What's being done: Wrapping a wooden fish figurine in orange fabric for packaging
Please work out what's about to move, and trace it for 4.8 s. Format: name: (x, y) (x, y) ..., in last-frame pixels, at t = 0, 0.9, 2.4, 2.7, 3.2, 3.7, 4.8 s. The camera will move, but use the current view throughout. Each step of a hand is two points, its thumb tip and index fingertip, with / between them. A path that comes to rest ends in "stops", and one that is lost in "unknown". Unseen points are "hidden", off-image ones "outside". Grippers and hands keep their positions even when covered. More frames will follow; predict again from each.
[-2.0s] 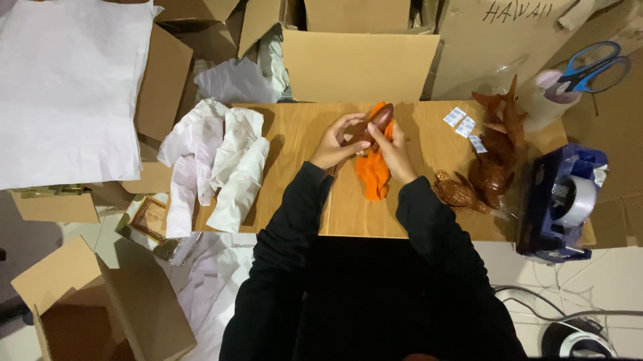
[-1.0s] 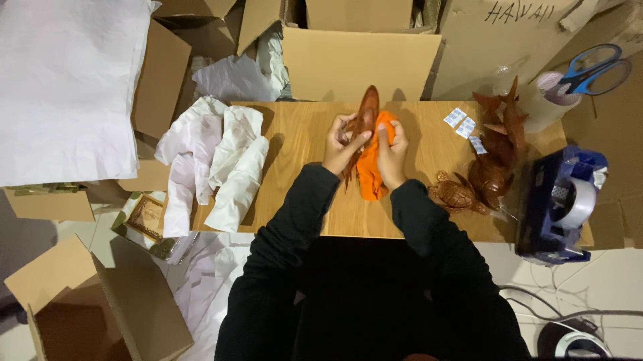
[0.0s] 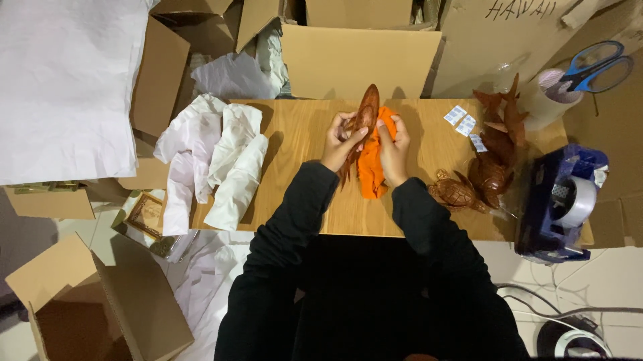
wooden fish figurine: (364, 120) (363, 126) (326, 115) (336, 112) (359, 128) (370, 141) (357, 154)
orange cloth: (373, 155) (386, 145) (333, 149) (358, 137) (380, 127) (387, 120) (367, 125)
left hand: (366, 130)/(358, 116) (361, 127)/(360, 116) (308, 108)/(322, 104) (325, 108)/(324, 98) (359, 126)/(356, 114) (354, 123)/(363, 116) (353, 129)/(366, 134)
right hand: (380, 120)/(386, 118) (403, 109)/(414, 100) (327, 162)/(331, 160) (361, 145)/(366, 135) (355, 140)/(380, 108) (374, 129)/(384, 109) (354, 142)/(363, 145)

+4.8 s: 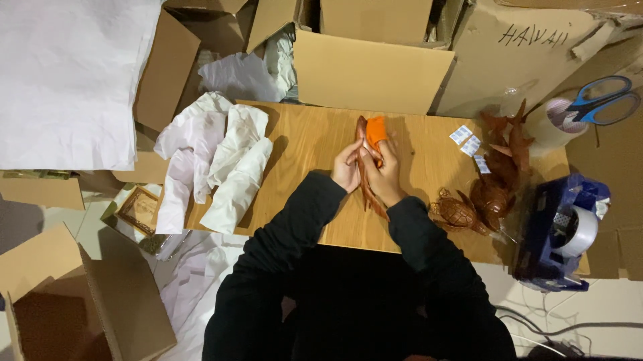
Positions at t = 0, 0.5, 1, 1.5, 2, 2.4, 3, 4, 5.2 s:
wooden fish figurine: (363, 160) (339, 140) (363, 155) (358, 159) (351, 154) (356, 158) (343, 145) (353, 145) (349, 120)
orange cloth: (376, 132) (361, 144) (384, 132) (367, 139) (367, 137) (375, 134) (360, 147) (359, 133) (357, 133)
left hand: (361, 136)/(372, 141) (330, 118)/(355, 103) (369, 140)/(376, 129) (357, 130)/(366, 129) (356, 120)/(368, 119) (360, 127)/(372, 129) (338, 117)/(344, 120) (355, 120)/(364, 108) (351, 123)/(354, 110)
right hand: (362, 148)/(370, 152) (353, 156)/(352, 146) (354, 155)/(371, 138) (357, 150)/(361, 145) (358, 148)/(365, 150) (361, 145)/(372, 145) (360, 152)/(363, 159) (354, 148)/(351, 137) (356, 148)/(351, 126)

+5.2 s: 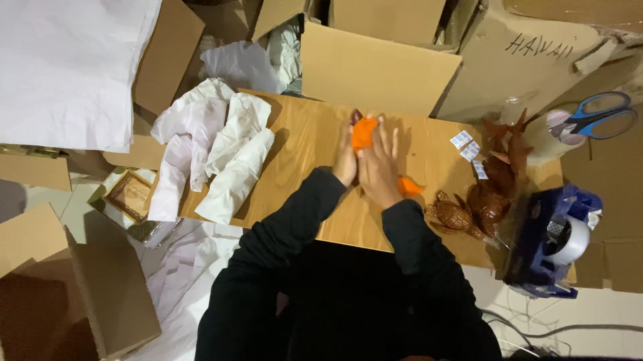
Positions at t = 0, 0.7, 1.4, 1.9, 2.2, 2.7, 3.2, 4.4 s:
wooden fish figurine: (356, 120) (316, 123) (342, 103) (353, 121) (377, 134) (371, 138) (367, 141) (363, 115)
orange cloth: (364, 134) (338, 153) (362, 150) (385, 156) (383, 171) (379, 170) (406, 134) (381, 144)
left hand: (358, 124)/(361, 111) (301, 114)/(308, 110) (356, 116)/(349, 97) (360, 122)/(351, 99) (381, 142)/(373, 107) (378, 139)/(373, 107) (370, 134)/(372, 138) (360, 120)/(361, 116)
right hand: (361, 149)/(358, 127) (334, 163)/(339, 165) (356, 151)/(358, 148) (398, 141)/(404, 133) (392, 140)/(386, 150) (388, 141)/(380, 152) (414, 143)/(406, 134) (368, 149)/(381, 135)

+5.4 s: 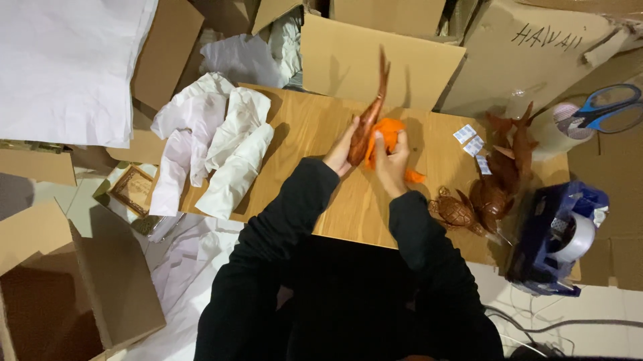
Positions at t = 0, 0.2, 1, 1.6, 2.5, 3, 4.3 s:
wooden fish figurine: (368, 122) (372, 123) (396, 102) (406, 110) (396, 131) (381, 115) (393, 118)
orange cloth: (387, 136) (392, 136) (381, 126) (387, 133) (411, 132) (398, 132) (399, 140)
left hand: (362, 113)/(374, 116) (365, 114)/(380, 122) (386, 142)/(385, 109) (382, 152)/(390, 123) (389, 152)/(394, 118) (386, 138)/(378, 106) (383, 140)/(379, 120)
right hand: (379, 135)/(385, 128) (391, 127)/(395, 128) (376, 136)/(382, 118) (377, 136)/(389, 142) (408, 126)/(414, 128) (394, 126)/(390, 129) (416, 116)/(397, 106)

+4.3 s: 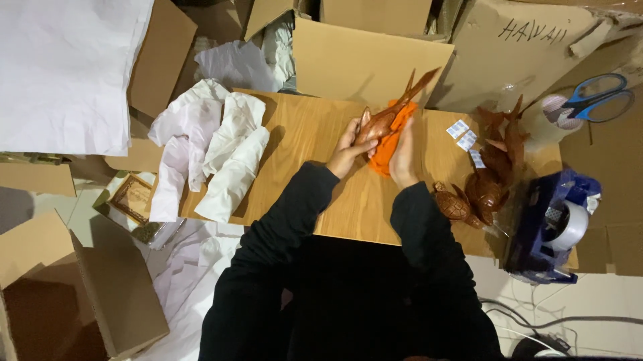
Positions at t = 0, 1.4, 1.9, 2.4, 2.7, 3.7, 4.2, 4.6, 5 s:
wooden fish figurine: (385, 118) (388, 135) (387, 134) (390, 136) (393, 132) (396, 139) (393, 137) (379, 126) (379, 130)
orange cloth: (391, 140) (386, 155) (386, 155) (386, 156) (390, 153) (400, 149) (412, 143) (389, 145) (388, 146)
left hand: (376, 141)/(370, 121) (391, 230)/(405, 228) (373, 219)/(382, 219) (411, 174)/(416, 176) (387, 122)/(381, 114) (382, 135)/(387, 132) (375, 136)/(379, 133) (364, 128)/(364, 120) (371, 130)/(374, 127)
right hand: (406, 116)/(388, 107) (403, 110)/(399, 114) (405, 112)/(402, 116) (408, 110)/(400, 114) (415, 111)/(409, 111) (418, 126)/(413, 121) (442, 134)/(439, 128) (383, 134)/(390, 118) (385, 124)/(397, 121)

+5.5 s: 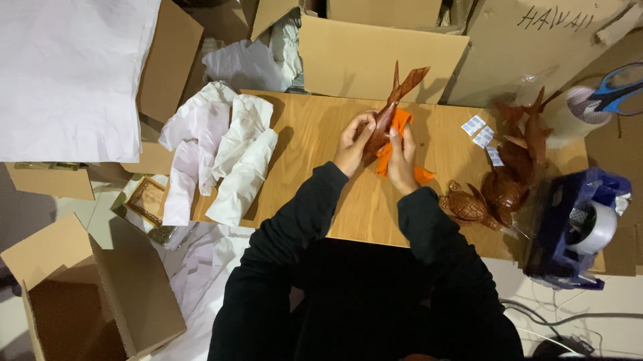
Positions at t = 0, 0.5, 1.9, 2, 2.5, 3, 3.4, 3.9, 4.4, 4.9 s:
wooden fish figurine: (384, 122) (385, 122) (385, 119) (389, 126) (395, 132) (390, 132) (392, 135) stops
orange cloth: (395, 138) (396, 138) (402, 133) (402, 132) (407, 138) (402, 139) (404, 142) (413, 139) (418, 141) (418, 136)
left hand: (374, 121)/(378, 120) (375, 123)/(377, 127) (390, 132)/(387, 109) (391, 137)/(390, 114) (400, 150)/(399, 122) (395, 147)/(393, 122) (396, 150)/(394, 126) (397, 152)/(395, 130) (397, 153)/(397, 129) (394, 148)/(396, 132)
right hand: (388, 125)/(401, 112) (390, 130)/(399, 113) (415, 120)/(419, 103) (399, 126)/(408, 109) (415, 122)/(416, 111) (408, 121)/(410, 112) (413, 119)/(413, 115) (432, 120)/(427, 117) (446, 115)/(439, 113) (441, 114)/(441, 105)

